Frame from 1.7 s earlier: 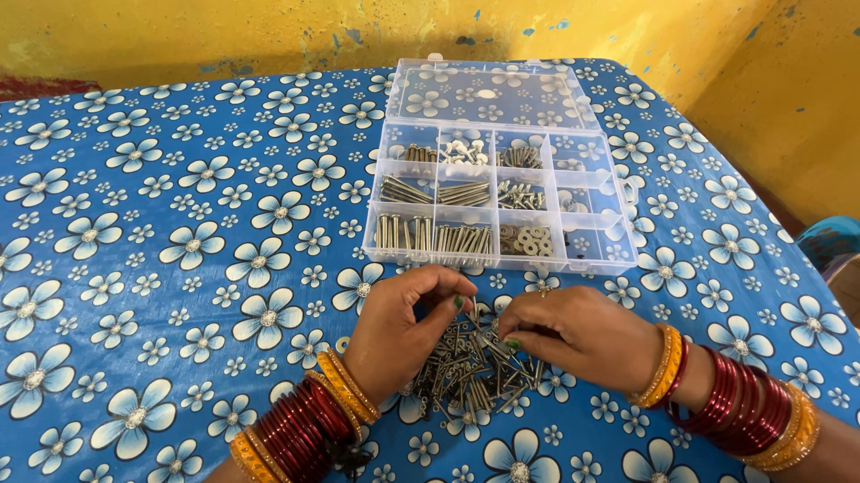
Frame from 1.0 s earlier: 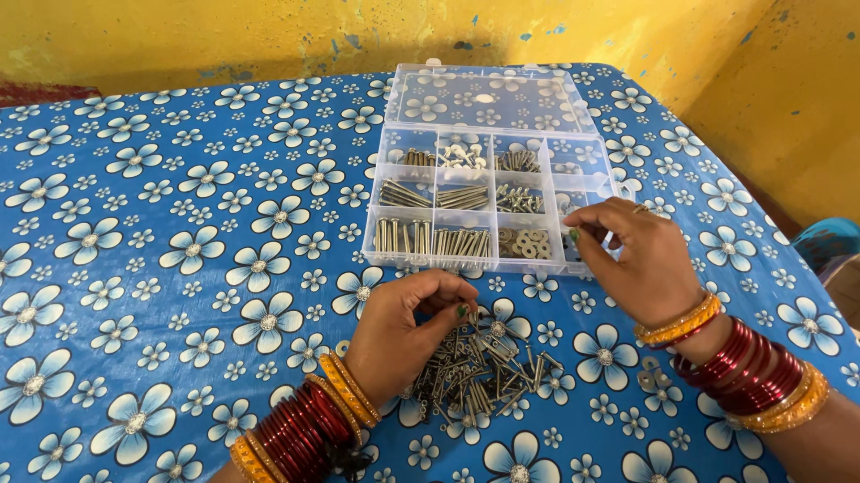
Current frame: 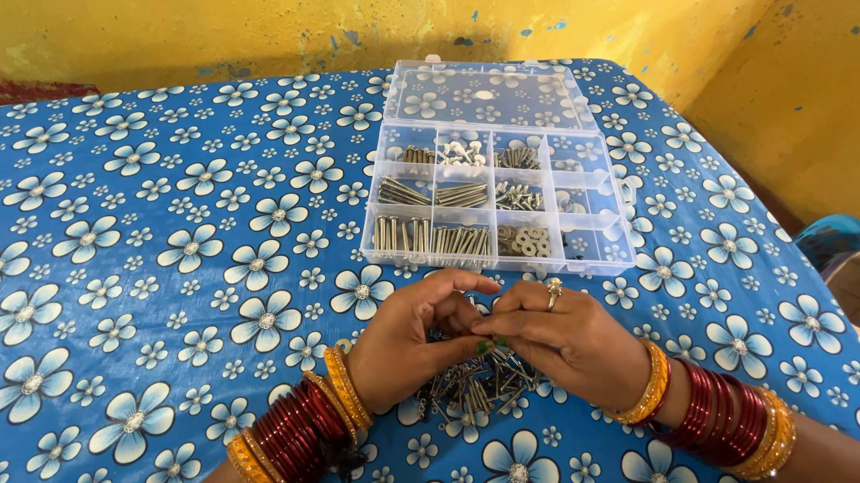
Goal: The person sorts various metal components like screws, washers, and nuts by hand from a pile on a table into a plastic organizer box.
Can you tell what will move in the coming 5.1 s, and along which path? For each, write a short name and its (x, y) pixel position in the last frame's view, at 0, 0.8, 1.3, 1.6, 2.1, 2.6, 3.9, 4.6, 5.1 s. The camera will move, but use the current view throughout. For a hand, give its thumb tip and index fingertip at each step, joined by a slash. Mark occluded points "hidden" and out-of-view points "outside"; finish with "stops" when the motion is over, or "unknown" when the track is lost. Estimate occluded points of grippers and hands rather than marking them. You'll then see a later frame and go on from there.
small black screw: (480, 338) (570, 227) (574, 234) stops
left hand: (483, 348)/(496, 289) (484, 357)/(498, 334) (487, 380)/(507, 360) (480, 364)/(495, 359) (478, 371)/(486, 355) (483, 344)/(487, 338) (486, 360)/(495, 355) (484, 390)/(494, 385) (484, 405)/(494, 400)
right hand: (510, 347)/(481, 332) (582, 232)/(569, 220) (537, 346)/(530, 340) (534, 382)/(527, 363) (520, 397)/(511, 378) (523, 358)/(518, 345) (522, 325)/(519, 316) (521, 323)/(505, 311) (520, 321)/(507, 312)

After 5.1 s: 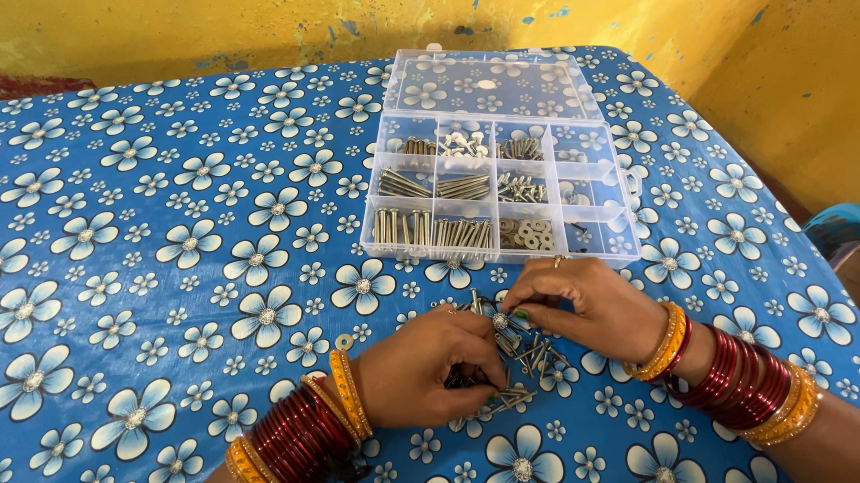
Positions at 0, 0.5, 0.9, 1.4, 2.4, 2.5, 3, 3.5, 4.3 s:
few small black screws: (508, 310) (553, 240) (589, 208) (579, 216) hidden hidden hidden hidden hidden
few small black screws: hidden hidden hidden (486, 320) (479, 315) (481, 315) (483, 314) (577, 221) (576, 238)
left hand: (487, 402)/(496, 396) (493, 356)/(502, 349) (487, 336)/(490, 331) (480, 317)/(487, 323) (471, 301)/(481, 310) (469, 300)/(480, 309) (475, 302)/(483, 310) (490, 336)/(497, 316) (480, 354)/(501, 332)
right hand: (522, 316)/(510, 307) (569, 246)/(550, 234) (605, 215)/(583, 202) (594, 220)/(579, 208) (488, 333)/(490, 309) (483, 334)/(488, 308) (486, 332)/(488, 309) (588, 230)/(583, 212) (544, 345)/(535, 328)

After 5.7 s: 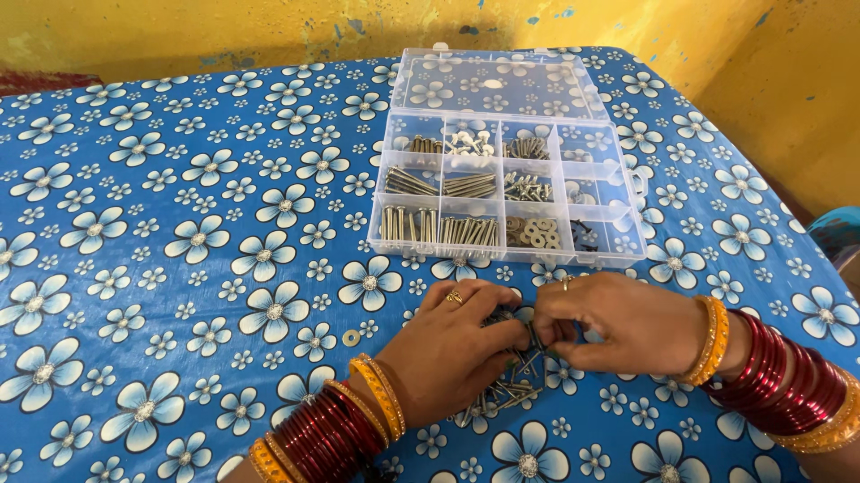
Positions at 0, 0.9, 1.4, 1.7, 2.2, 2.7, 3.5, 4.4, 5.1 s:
small black screw: hidden hidden (521, 345) (546, 309) (583, 231) hidden hidden hidden hidden
left hand: (505, 362)/(521, 345) (508, 349)/(513, 334) (504, 349)/(513, 339) (511, 341)/(516, 319) (520, 360)/(535, 317) (474, 295)/(490, 273) (458, 307)/(470, 301) (486, 322)/(478, 309) (460, 284)/(454, 282)
right hand: (563, 356)/(554, 343) (540, 356)/(532, 343) (545, 362)/(542, 347) (555, 324)/(556, 315) (597, 246)/(592, 231) (559, 274)/(551, 261) (508, 322)/(497, 310) (496, 322)/(498, 309) (495, 339)/(481, 331)

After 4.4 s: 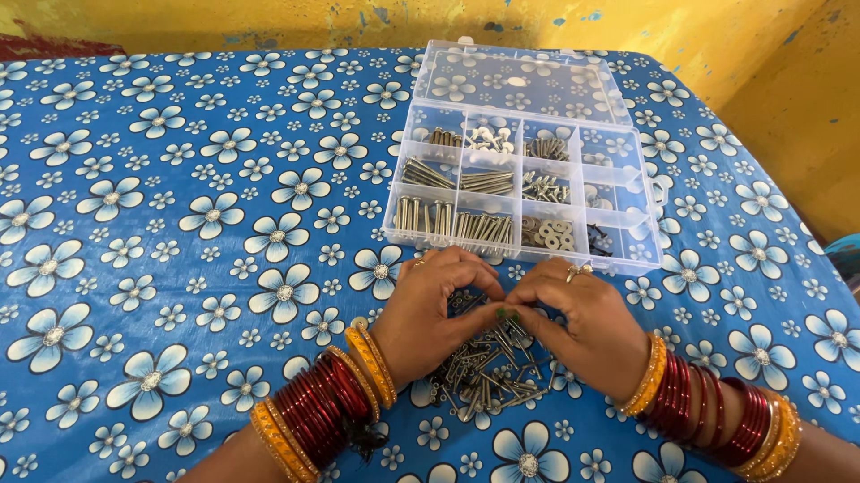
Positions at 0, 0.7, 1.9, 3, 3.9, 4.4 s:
bunch of small black screws: hidden (481, 271) (488, 286) (489, 283) (495, 292) (497, 291)
left hand: (503, 316)/(496, 303) (481, 276)/(474, 274) (485, 290)/(479, 284) (484, 287)/(482, 283) (492, 296)/(490, 293) (493, 294)/(493, 292)
right hand: (513, 317)/(515, 304) (512, 333)/(499, 324) (505, 402)/(465, 397) (498, 365)/(489, 354) (531, 308)/(512, 307) (517, 370)/(498, 361)

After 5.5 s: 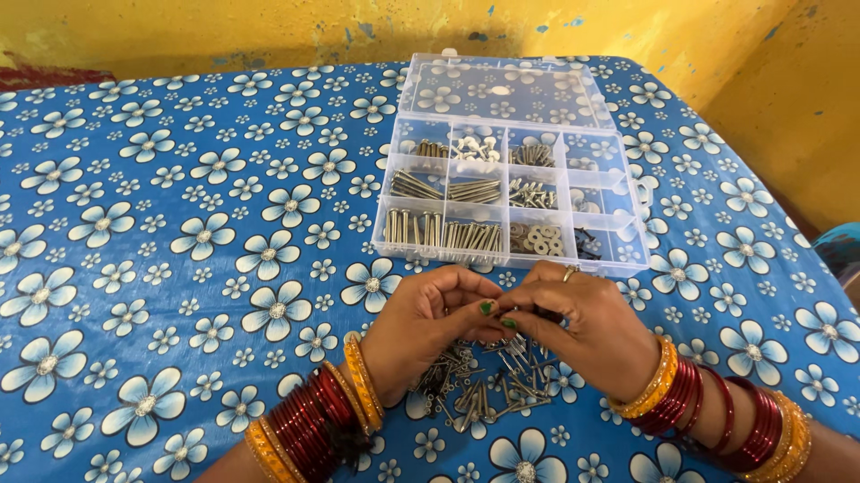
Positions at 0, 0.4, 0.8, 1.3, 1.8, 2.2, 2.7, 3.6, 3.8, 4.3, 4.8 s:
bunch of small black screws: (496, 313) (504, 320) (569, 248) (610, 221) (601, 224) (592, 231) (594, 234) (598, 241) stops
left hand: (490, 301)/(502, 296) (496, 325)/(499, 310) (495, 338)/(493, 320) (495, 338)/(496, 320) (498, 359)/(486, 345) (492, 361)/(484, 350) (495, 357)/(485, 348) (513, 353)/(499, 336) (514, 328)/(509, 314) (504, 317)/(510, 302) (500, 308)/(508, 290)
right hand: (512, 321)/(501, 307) (518, 319)/(513, 307) (584, 252)/(561, 243) (631, 223)/(600, 208) (624, 228)/(598, 213) (610, 235)/(592, 223) (574, 278)/(563, 265) (542, 366)/(541, 358) (532, 379)/(519, 360) (508, 410)/(464, 378) (505, 370)/(490, 348)

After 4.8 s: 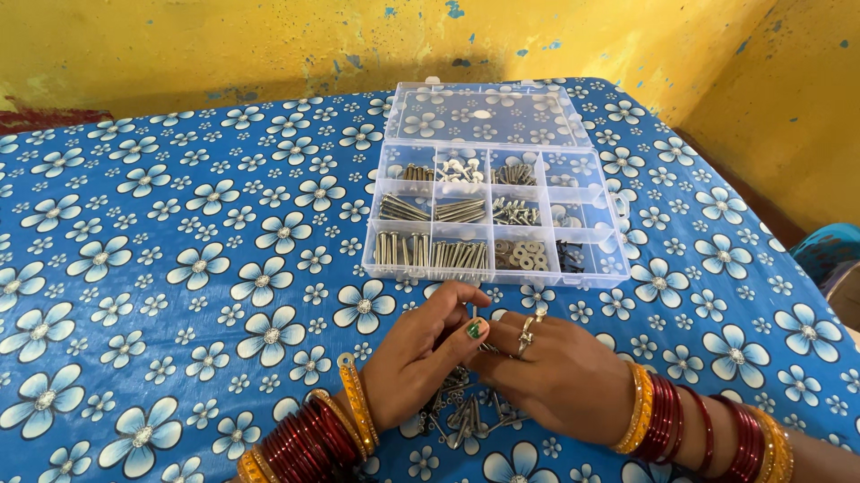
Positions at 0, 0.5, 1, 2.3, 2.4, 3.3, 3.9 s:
left hand: (481, 326)/(489, 307) (480, 338)/(490, 312) (466, 322)/(487, 307) (486, 378)/(479, 359) (493, 394)/(487, 366) (483, 399)/(481, 380) (474, 397)/(484, 381)
right hand: (490, 385)/(474, 364) (502, 384)/(474, 367) (494, 374)/(475, 354) (519, 317)/(491, 295) (521, 320)/(487, 298) (513, 324)/(498, 310) (509, 327)/(500, 314)

